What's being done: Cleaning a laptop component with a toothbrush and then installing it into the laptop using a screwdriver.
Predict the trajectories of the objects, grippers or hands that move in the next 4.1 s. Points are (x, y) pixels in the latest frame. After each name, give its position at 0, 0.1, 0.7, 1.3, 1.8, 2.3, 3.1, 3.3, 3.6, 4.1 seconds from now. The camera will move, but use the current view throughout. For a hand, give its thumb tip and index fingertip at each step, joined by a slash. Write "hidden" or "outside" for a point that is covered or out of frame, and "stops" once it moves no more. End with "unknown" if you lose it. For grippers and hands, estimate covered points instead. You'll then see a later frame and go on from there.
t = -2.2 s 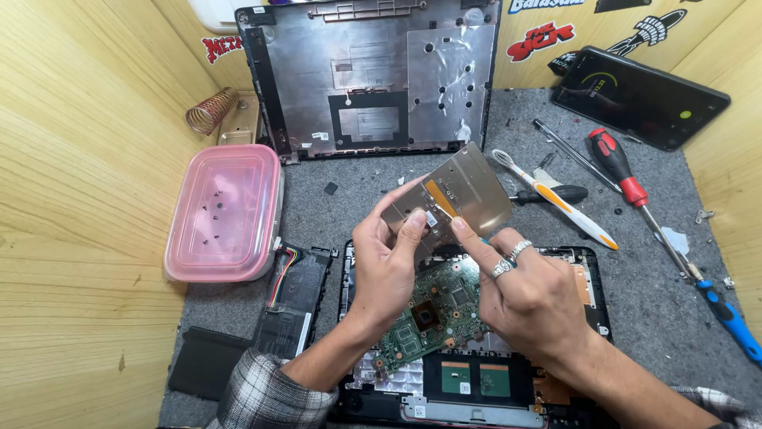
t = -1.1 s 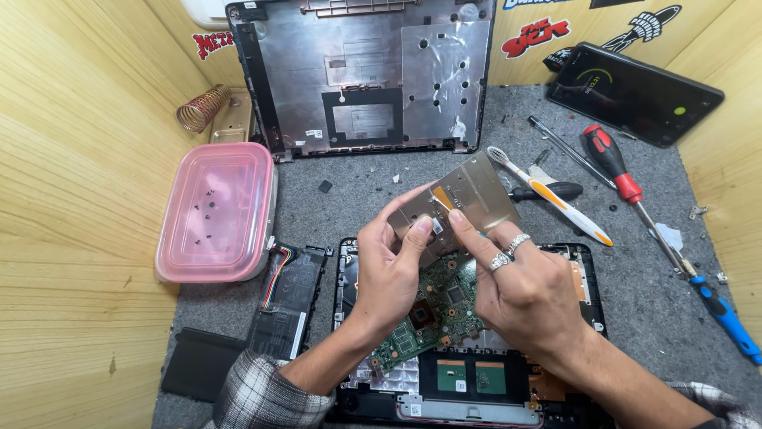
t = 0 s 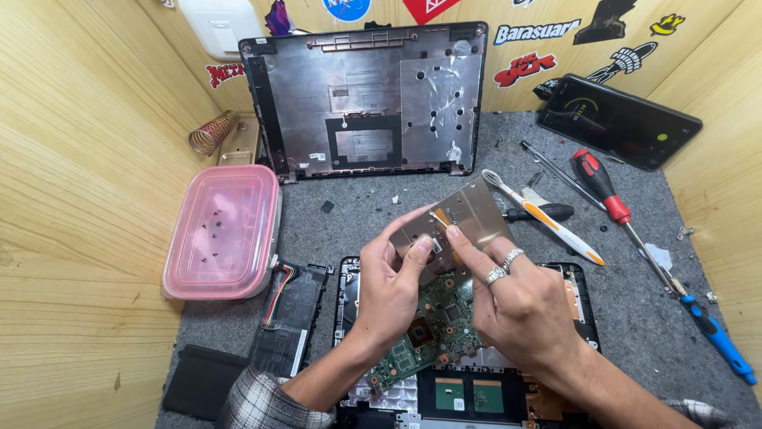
metal heatsink plate with orange tape: (450, 228) (449, 226) (451, 223) (450, 223) (446, 223) (447, 226) (436, 218) (433, 217) (436, 219) (442, 225)
small teal-handled screwdriver: (442, 222) (443, 227) (442, 225) (441, 223) (442, 225) (437, 223) (446, 229) (443, 236) stops
left hand: (432, 238)/(435, 205) (428, 233)/(432, 202) (430, 235)/(435, 202) (430, 235)/(433, 203) (425, 232)/(426, 198) (426, 234)/(426, 205) (413, 230)/(410, 202) (411, 230)/(408, 202) (413, 232)/(409, 203) (421, 236)/(419, 206)

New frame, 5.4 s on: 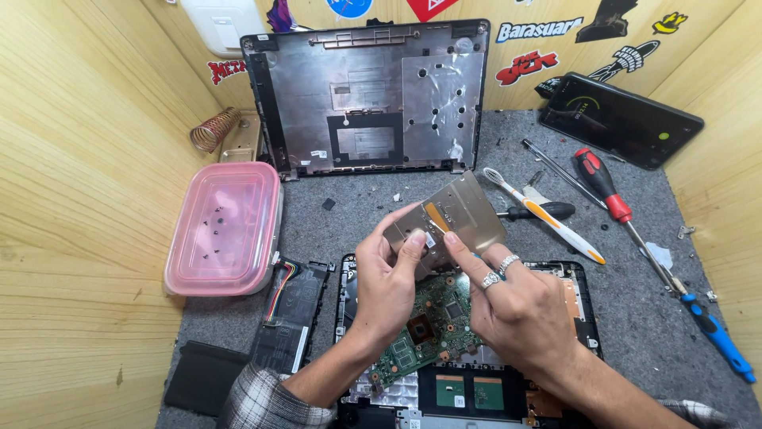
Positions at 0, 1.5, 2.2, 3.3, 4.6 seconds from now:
small teal-handled screwdriver: (438, 228) (440, 222) (440, 224) (441, 221) (463, 199)
left hand: (424, 232)/(424, 204) (431, 238)/(433, 208) (430, 238)/(433, 207) (434, 239)/(438, 211) (411, 222)/(410, 199)
right hand: (486, 271)/(449, 237) (490, 269)/(449, 229) (492, 271)/(450, 232) (485, 264)/(451, 229) (491, 234)/(476, 205)

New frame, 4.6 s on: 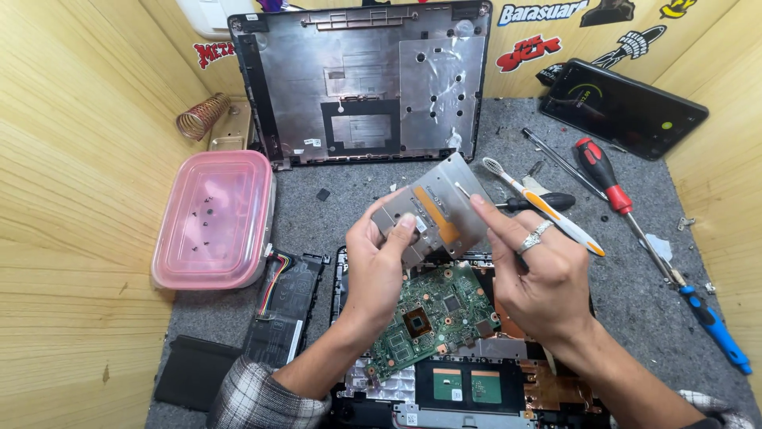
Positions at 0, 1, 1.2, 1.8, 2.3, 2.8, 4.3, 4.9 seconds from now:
metal heatsink plate with orange tape: (433, 210) (447, 219) (445, 221) (434, 203) (435, 205) (440, 210) (447, 214) (433, 206)
small teal-handled screwdriver: (466, 192) (438, 206) (449, 195) (438, 220) stops
left hand: (411, 215)/(410, 192) (428, 224)/(437, 191) (428, 224)/(439, 193) (413, 211)/(411, 181) (414, 214)/(413, 184) (419, 218)/(420, 188) (427, 222)/(428, 192) (409, 213)/(409, 185)
right hand: (494, 228)/(479, 199) (472, 240)/(450, 211) (483, 231)/(463, 204) (479, 254)/(449, 225) (476, 253)/(449, 226) (477, 254)/(448, 225) (488, 258)/(452, 224) (478, 255)/(451, 228)

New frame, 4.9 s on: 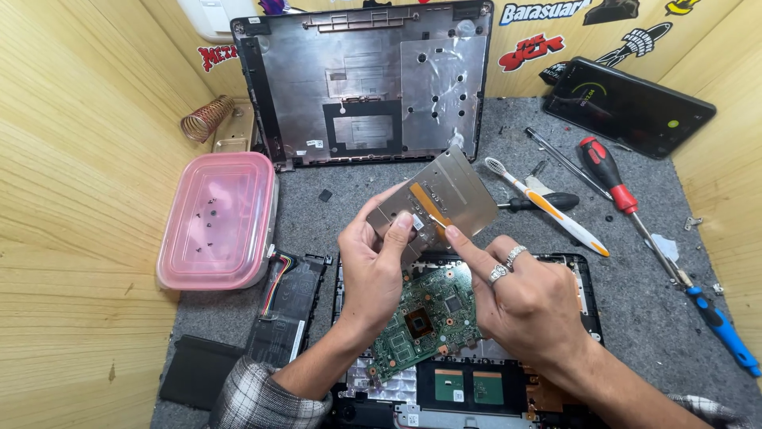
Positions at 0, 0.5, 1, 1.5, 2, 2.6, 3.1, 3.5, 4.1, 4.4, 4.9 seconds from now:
metal heatsink plate with orange tape: (432, 207) (425, 199) (434, 206) (440, 211) (455, 219) (452, 217) (446, 214) (448, 215) (451, 217) (449, 218) (455, 222)
small teal-handled screwdriver: (439, 223) (436, 226) (437, 224) (441, 225) (444, 221) (444, 221) (443, 224) (442, 221) (443, 223) (441, 219) (573, 222)
left hand: (409, 214)/(408, 187) (402, 211)/(402, 184) (408, 217)/(408, 188) (418, 222)/(418, 190) (431, 233)/(434, 200) (429, 230)/(431, 198) (423, 225)/(423, 194) (426, 228)/(426, 196) (429, 228)/(431, 198) stops
right hand: (478, 257)/(450, 230) (475, 258)/(447, 232) (477, 259)/(450, 229) (480, 259)/(451, 232) (489, 261)/(453, 229) (496, 263)/(454, 228) (485, 259)/(453, 231) (486, 258)/(453, 228) (485, 259)/(452, 230) (486, 258)/(452, 227) (545, 186)/(536, 156)

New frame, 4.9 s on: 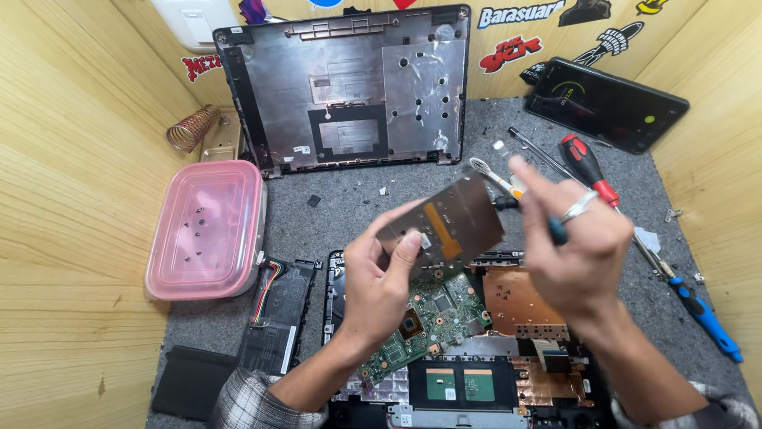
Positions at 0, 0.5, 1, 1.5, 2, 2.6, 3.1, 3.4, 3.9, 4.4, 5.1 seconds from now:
metal heatsink plate with orange tape: (442, 226) (386, 195) (402, 195) (392, 190) (384, 186) (425, 212) (402, 198) (410, 209) (409, 201) (396, 190) (396, 188)
small teal-handled screwdriver: (551, 224) (522, 217) (452, 266) stops
white and orange toothbrush: (512, 189) (512, 189) (546, 183) (460, 213) (427, 226) (437, 219) (448, 206) (456, 201) (454, 203) (449, 223) (458, 219)
left hand: (418, 235)/(423, 202) (355, 205)/(353, 182) (376, 202)/(371, 175) (367, 197)/(361, 167) (355, 194)/(348, 164) (399, 221)/(396, 194) (376, 206)/(375, 181) (390, 212)/(391, 183) (385, 207)/(386, 173) (368, 199)/(362, 160) (359, 199)/(369, 168)
right hand: (527, 188)/(518, 160) (506, 225)/(497, 213) (547, 193)/(542, 172) (482, 239)/(464, 206) (474, 254)/(436, 233) (483, 250)/(445, 224) (485, 237)/(456, 210) (494, 232)/(462, 206) (482, 227)/(465, 207) (483, 233)/(458, 216) (488, 227)/(464, 207)

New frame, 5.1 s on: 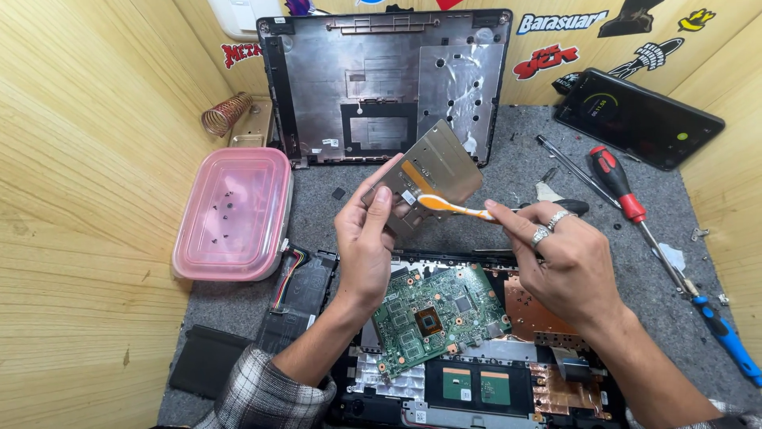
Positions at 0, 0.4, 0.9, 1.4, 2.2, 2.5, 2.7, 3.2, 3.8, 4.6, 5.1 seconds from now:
metal heatsink plate with orange tape: (423, 180) (438, 193) (439, 192) (435, 194) (435, 189) (434, 191) (435, 191) (441, 195) (440, 195) (433, 188) (438, 176)
white and orange toothbrush: (482, 214) (489, 209) (495, 210) (505, 207) (504, 208) (504, 207) (504, 207) (545, 184) (532, 189) (525, 204) (522, 207)
left hand: (386, 188)/(397, 159) (395, 196)/(409, 165) (386, 194)/(406, 162) (420, 214)/(409, 163) (421, 204)/(421, 186) (421, 203)/(423, 192) (418, 203)/(422, 189) (425, 207)/(431, 184) (427, 208)/(430, 173) (424, 207)/(433, 178) (407, 213)/(432, 184)
right hand: (511, 225)/(489, 204) (510, 227)/(495, 196) (514, 227)/(498, 197) (521, 220)/(505, 197) (518, 216)/(501, 203) (520, 214)/(500, 201) (518, 215)/(499, 203) (552, 200)/(546, 174) (541, 199)/(532, 183) (531, 210)/(523, 198) (528, 219)/(517, 206)

